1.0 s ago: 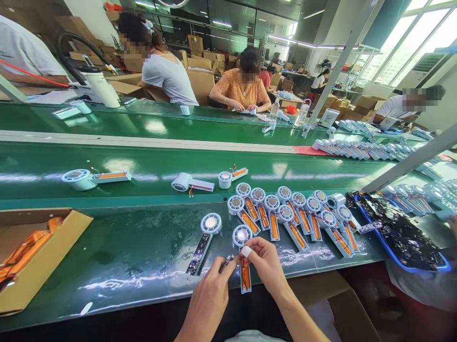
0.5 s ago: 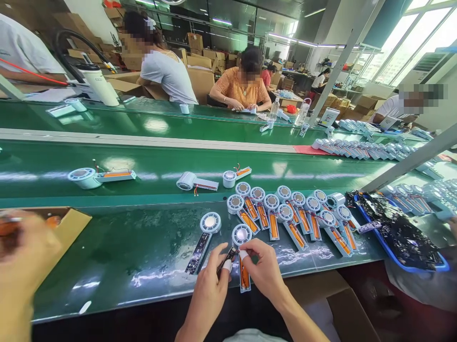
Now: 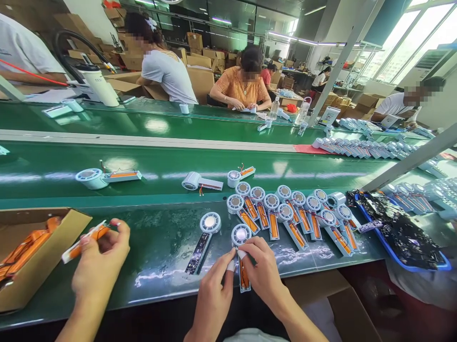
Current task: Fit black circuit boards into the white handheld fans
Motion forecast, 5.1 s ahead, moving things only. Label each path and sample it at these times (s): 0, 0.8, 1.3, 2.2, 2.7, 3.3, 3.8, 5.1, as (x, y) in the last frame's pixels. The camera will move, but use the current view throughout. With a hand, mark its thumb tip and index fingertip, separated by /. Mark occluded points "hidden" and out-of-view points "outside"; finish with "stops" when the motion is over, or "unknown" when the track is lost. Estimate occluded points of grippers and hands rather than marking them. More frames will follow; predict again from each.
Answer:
black circuit board: (233, 266) (243, 278) (268, 279) (247, 281) (258, 279) (264, 257) (257, 281) (256, 268)
left hand: (232, 267)/(234, 253) (234, 268)/(238, 256) (246, 257)/(249, 248) (239, 250)/(235, 245) (242, 260)/(238, 246) (243, 252)/(241, 246) (243, 252)/(238, 245) (242, 247)/(242, 243)
right hand: (243, 251)/(234, 253) (243, 255)/(240, 251) (258, 258)/(255, 257) (240, 290)/(251, 294) (250, 254)/(254, 279) (266, 258)/(260, 246) (253, 284)/(258, 287) (261, 274)/(254, 255)

